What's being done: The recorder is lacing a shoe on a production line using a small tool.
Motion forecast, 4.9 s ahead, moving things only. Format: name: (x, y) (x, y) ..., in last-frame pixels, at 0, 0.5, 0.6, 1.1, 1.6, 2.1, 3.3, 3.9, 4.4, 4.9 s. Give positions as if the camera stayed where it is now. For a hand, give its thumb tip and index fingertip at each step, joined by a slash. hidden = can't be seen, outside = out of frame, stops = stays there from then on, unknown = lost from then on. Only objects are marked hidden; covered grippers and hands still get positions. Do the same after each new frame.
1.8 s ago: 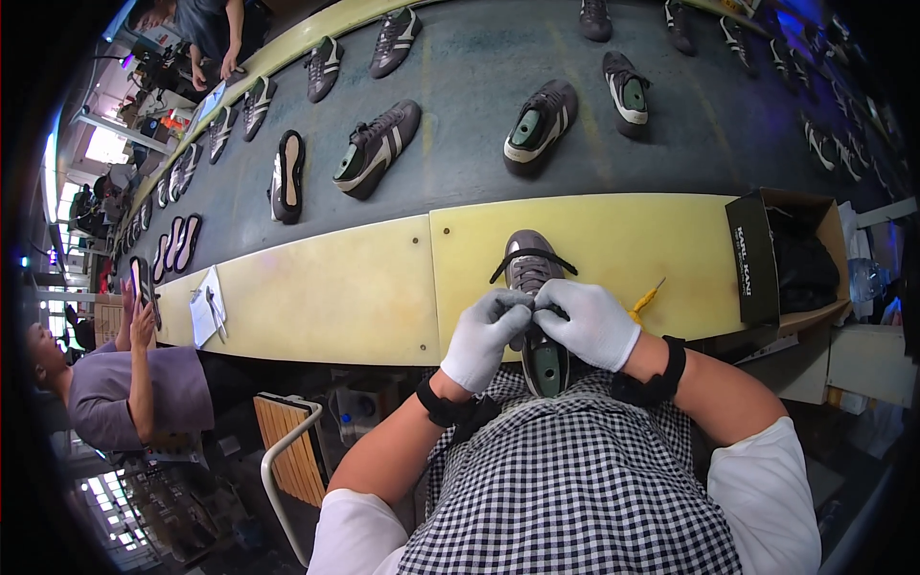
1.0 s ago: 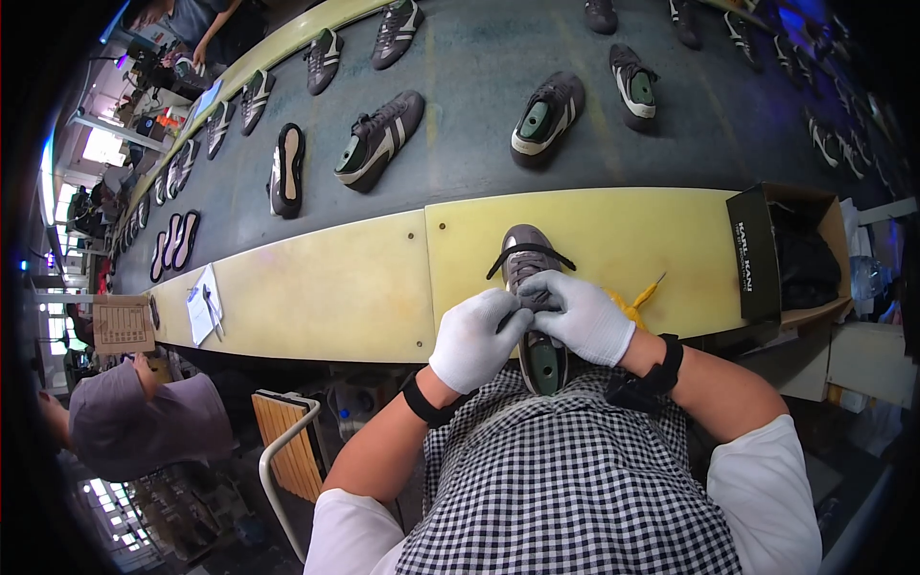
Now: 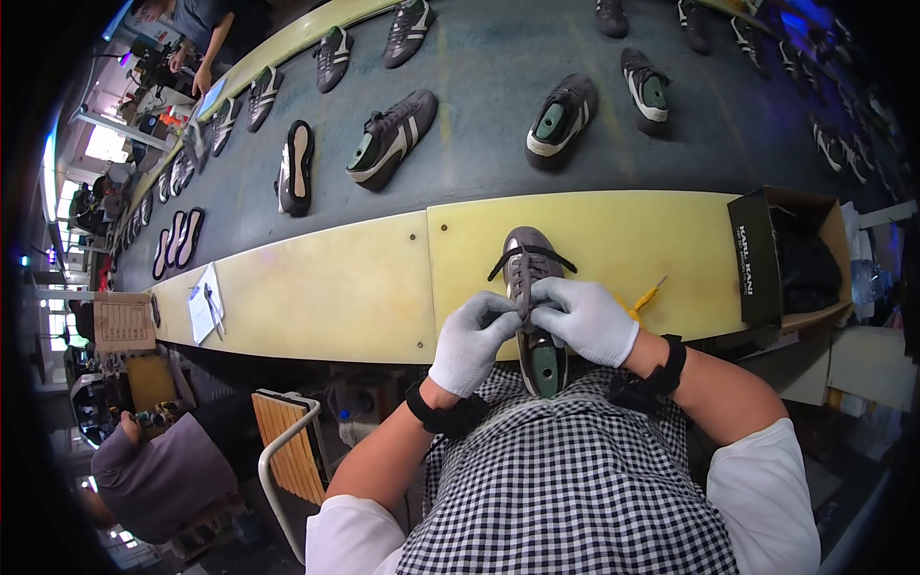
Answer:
grey sneaker with white stripes: (535, 308) (541, 310) (542, 310) (534, 312) (539, 305) (554, 286) (441, 278) (504, 318) (532, 311) (533, 311)
left hand: (514, 314)/(515, 314) (519, 315)/(520, 308) (519, 317)/(518, 311) (512, 313)/(519, 299) (494, 306)/(521, 325) (489, 291)/(510, 328) (515, 269)/(541, 288) (551, 315)/(544, 300) (484, 351)/(474, 325) (504, 335)/(501, 329)
right hand: (538, 312)/(530, 307) (538, 316)/(529, 296) (536, 320)/(527, 300) (597, 257)/(576, 242) (576, 311)/(571, 330) (561, 247)/(544, 255) (531, 297)/(523, 311) (556, 289)/(548, 298) (593, 318)/(593, 336) (564, 326)/(559, 320)

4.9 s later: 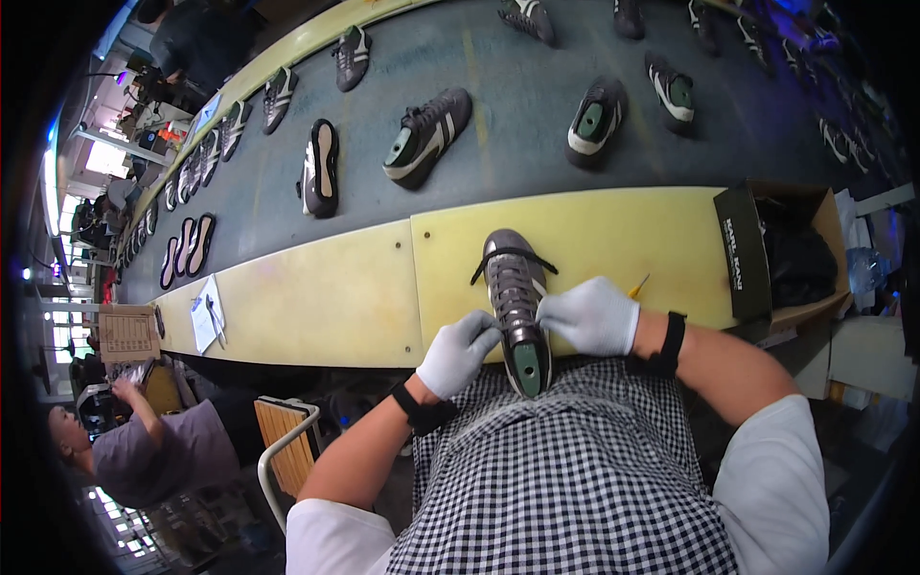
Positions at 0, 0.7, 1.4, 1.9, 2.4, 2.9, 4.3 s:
grey sneaker with white stripes: (517, 309) (519, 306) (512, 316) (522, 341) (481, 95) stops
grey sneaker with white stripes: (597, 119) (597, 119) (597, 119) (597, 119) (602, 113) (616, 139) (455, 328)
left hand: (494, 335)/(492, 329) (498, 312)/(489, 318) (474, 340)/(470, 323) (485, 387)/(507, 339) (456, 329)/(458, 312) (482, 318)/(482, 290) (472, 373)/(455, 358)
right hand: (552, 324)/(548, 318) (522, 306)/(505, 307) (551, 338)/(550, 333) (557, 378)/(549, 342) (589, 128)/(609, 119) (647, 159)/(623, 152) (483, 344)/(461, 314)

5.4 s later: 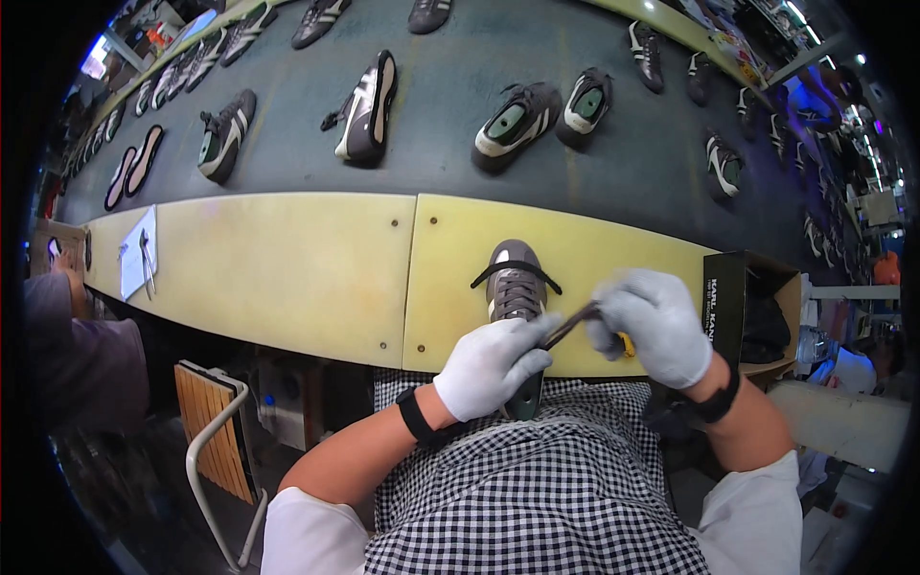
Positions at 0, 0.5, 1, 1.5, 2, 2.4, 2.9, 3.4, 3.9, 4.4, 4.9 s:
grey sneaker with white stripes: (516, 319) (524, 317) (508, 319) (566, 296) (579, 257) (569, 260) (562, 247) (552, 251) (542, 256) hidden hidden
left hand: (542, 352)/(543, 328) (501, 305)/(519, 330) (508, 304)/(515, 321) (583, 319)/(593, 345) (630, 281)/(627, 290) (604, 287)/(596, 289) (582, 292)/(580, 279) (559, 303)/(562, 281) (538, 301)/(540, 289) (523, 292)/(527, 288) (520, 289)/(521, 284)
right hand: (605, 297)/(594, 323) (551, 331)/(540, 322) (587, 336)/(584, 332) (599, 324)/(594, 326) (612, 274)/(609, 290) (602, 277)/(586, 281) (612, 287)/(599, 280) (588, 301)/(579, 285) (585, 298)/(580, 294) (579, 296)/(575, 295) (585, 306)/(577, 307)

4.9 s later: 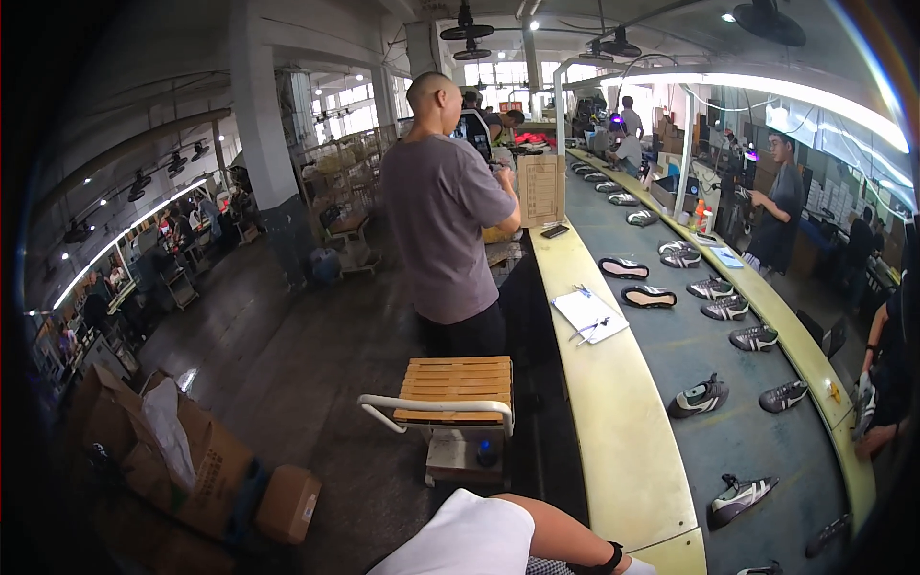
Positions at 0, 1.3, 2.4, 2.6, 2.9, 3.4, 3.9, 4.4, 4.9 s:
grey sneaker with white stripes: (759, 569) (759, 569) (759, 569) (759, 569) outside outside outside outside outside
left hand: outside outside (629, 564)/(625, 567) (622, 556)/(619, 560) (615, 546)/(611, 550) (639, 566)/(651, 552) outside outside outside

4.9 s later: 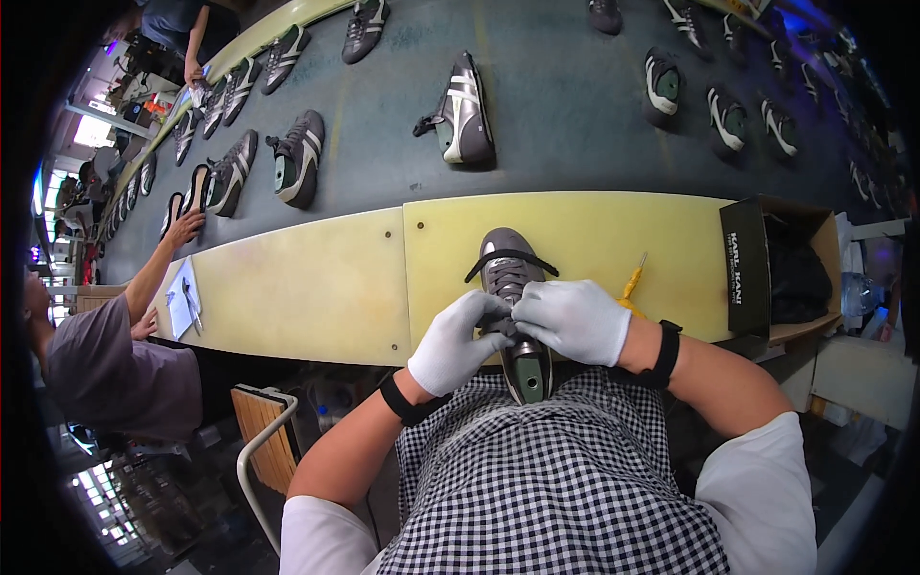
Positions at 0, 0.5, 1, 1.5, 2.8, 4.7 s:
grey sneaker with white stripes: (517, 313) (517, 308) (514, 312) (511, 314) (490, 329) (435, 319)
left hand: (507, 339)/(500, 316) (482, 314)/(490, 321) (478, 306)/(484, 309) (489, 316)/(484, 319) (455, 318)/(466, 333) (453, 293)/(481, 310)
right hand: (525, 325)/(524, 313) (558, 220)/(541, 226) (514, 316)/(506, 298) (503, 296)/(499, 295) (498, 306)/(495, 293) (473, 312)/(469, 321)

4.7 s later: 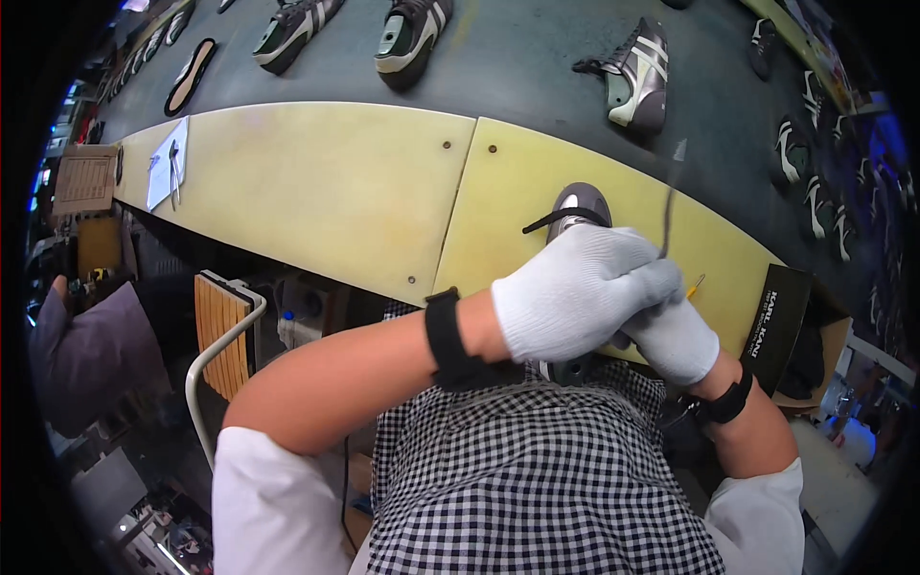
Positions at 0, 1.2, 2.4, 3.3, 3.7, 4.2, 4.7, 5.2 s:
grey sneaker with white stripes: (575, 280) (566, 283) (565, 288) (551, 276) (555, 272) (778, 186) (761, 108) (761, 108)
grey sneaker with white stripes: (638, 76) (638, 76) (638, 76) (638, 76) (638, 76) (638, 76) (702, 107) (481, 249)
left hand: (663, 273)/(655, 296) (486, 308)/(472, 299) (534, 281)/(530, 271) (496, 296)/(493, 284) (536, 335)/(542, 281) (479, 278)/(495, 266) (469, 247)/(480, 241) (426, 189)/(472, 213)
right hand: (613, 286)/(596, 291) (645, 298)/(633, 304) (576, 339)/(555, 340) (588, 317)/(580, 310) (550, 356)/(585, 311) (812, 209)/(808, 194) (681, 117)/(685, 117) (637, 129)/(639, 108)

